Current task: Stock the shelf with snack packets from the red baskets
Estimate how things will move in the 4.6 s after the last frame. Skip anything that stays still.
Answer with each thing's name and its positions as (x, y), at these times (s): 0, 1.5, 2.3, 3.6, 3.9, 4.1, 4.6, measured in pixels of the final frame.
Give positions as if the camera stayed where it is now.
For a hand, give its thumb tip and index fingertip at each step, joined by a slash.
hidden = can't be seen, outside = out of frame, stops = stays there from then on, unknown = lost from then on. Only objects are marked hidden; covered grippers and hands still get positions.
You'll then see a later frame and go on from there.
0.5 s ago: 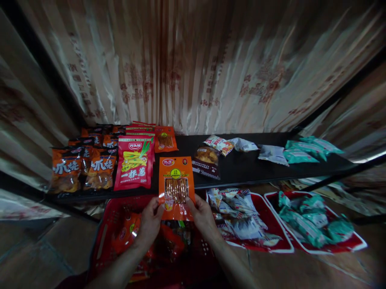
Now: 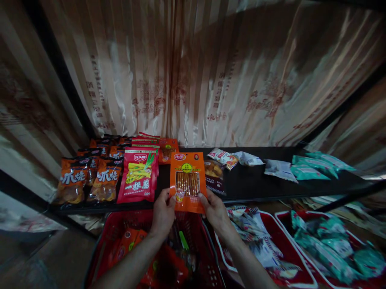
orange spicy strip packet: (188, 182) (171, 153) stops
left hand: (176, 196)/(176, 192) (172, 170)/(166, 160) (171, 175)/(167, 165) (172, 177)/(168, 168) unknown

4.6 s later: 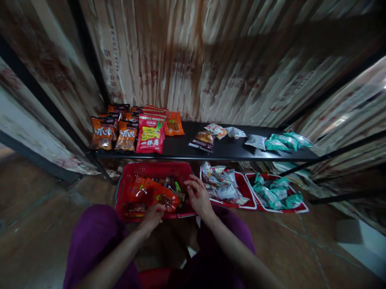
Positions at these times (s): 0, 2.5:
left hand: (164, 213)/(166, 212) (198, 174)/(200, 172)
right hand: (189, 187)/(184, 185) (213, 151)/(207, 138)

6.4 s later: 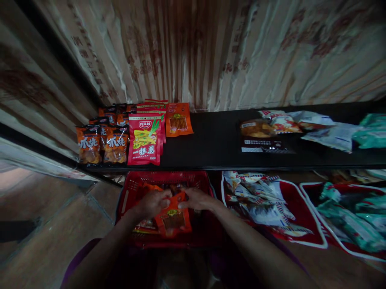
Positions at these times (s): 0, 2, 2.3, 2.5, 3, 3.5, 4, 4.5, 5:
orange spicy strip packet: (173, 216) (198, 181) (198, 180) (194, 179) (190, 171) (192, 169) (188, 160) (189, 154) (188, 155)
left hand: (168, 202)/(169, 204) (186, 168)/(185, 174) (186, 175)/(182, 182) (183, 172)/(180, 177) (178, 164)/(179, 166) (178, 161)/(180, 163) (175, 154)/(177, 153) (186, 169)/(186, 155) (189, 174)/(186, 156)

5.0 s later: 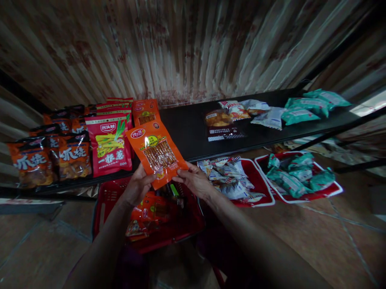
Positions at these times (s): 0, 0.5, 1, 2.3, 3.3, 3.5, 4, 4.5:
orange spicy strip packet: (157, 154) (159, 151) (162, 154) (163, 151) (151, 162) (151, 166) (149, 167) (156, 170)
left hand: (159, 174)/(156, 155) (163, 174)/(156, 156) (163, 174)/(156, 157) (163, 170)/(162, 156) (136, 159)/(145, 152) (129, 156)/(134, 147) (124, 155)/(132, 148) (135, 157)/(140, 150)
right hand: (178, 171)/(177, 164) (181, 170)/(177, 165) (182, 167)/(178, 163) (168, 184)/(160, 173) (171, 181)/(170, 176) (172, 181)/(171, 176) (170, 182)/(169, 179) (177, 172)/(173, 169)

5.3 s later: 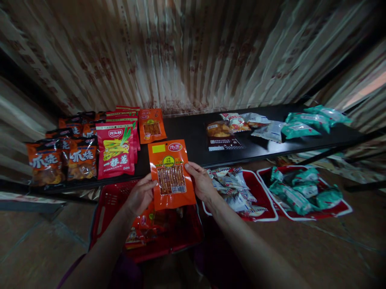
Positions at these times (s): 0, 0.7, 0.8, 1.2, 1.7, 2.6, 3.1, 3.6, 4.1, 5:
orange spicy strip packet: (171, 174) (158, 161) (157, 160) (157, 160) (163, 161) (173, 159) (163, 160) (176, 153) (158, 130) (153, 127)
left hand: (160, 181)/(163, 170) (152, 172)/(151, 160) (150, 172)/(149, 159) (152, 171)/(151, 159) (165, 177)/(166, 164) (153, 172)/(154, 167) (150, 173)/(150, 171) (160, 167)/(158, 159) (150, 150)/(152, 142) (151, 154)/(155, 145)
right hand: (185, 166)/(184, 164) (179, 175)/(178, 168) (179, 176)/(178, 169) (179, 174)/(182, 159) (165, 193)/(173, 162) (178, 170)/(179, 162) (171, 169)/(169, 164) (180, 165)/(180, 159) (162, 138)/(164, 137) (158, 133)/(159, 134)

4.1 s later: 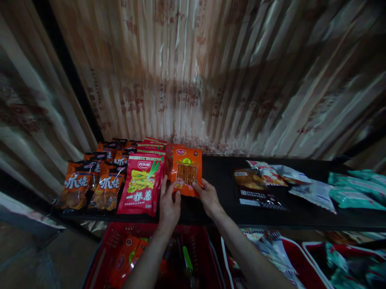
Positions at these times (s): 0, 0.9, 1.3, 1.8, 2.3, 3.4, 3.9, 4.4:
orange spicy strip packet: (186, 170) (178, 164) (177, 165) (177, 166) (176, 167) (176, 170) stops
left hand: (177, 193)/(180, 183) (175, 195)/(179, 185) (173, 196)/(177, 186) (172, 197)/(176, 187) (172, 198)/(176, 188) (171, 253)/(180, 251) unknown
right hand: (192, 181)/(191, 179) (184, 172)/(183, 172) (183, 175)/(182, 175) (184, 179)/(188, 169) (185, 180)/(186, 172) (193, 240)/(184, 230) (182, 288)/(173, 268) (185, 273)/(177, 256)

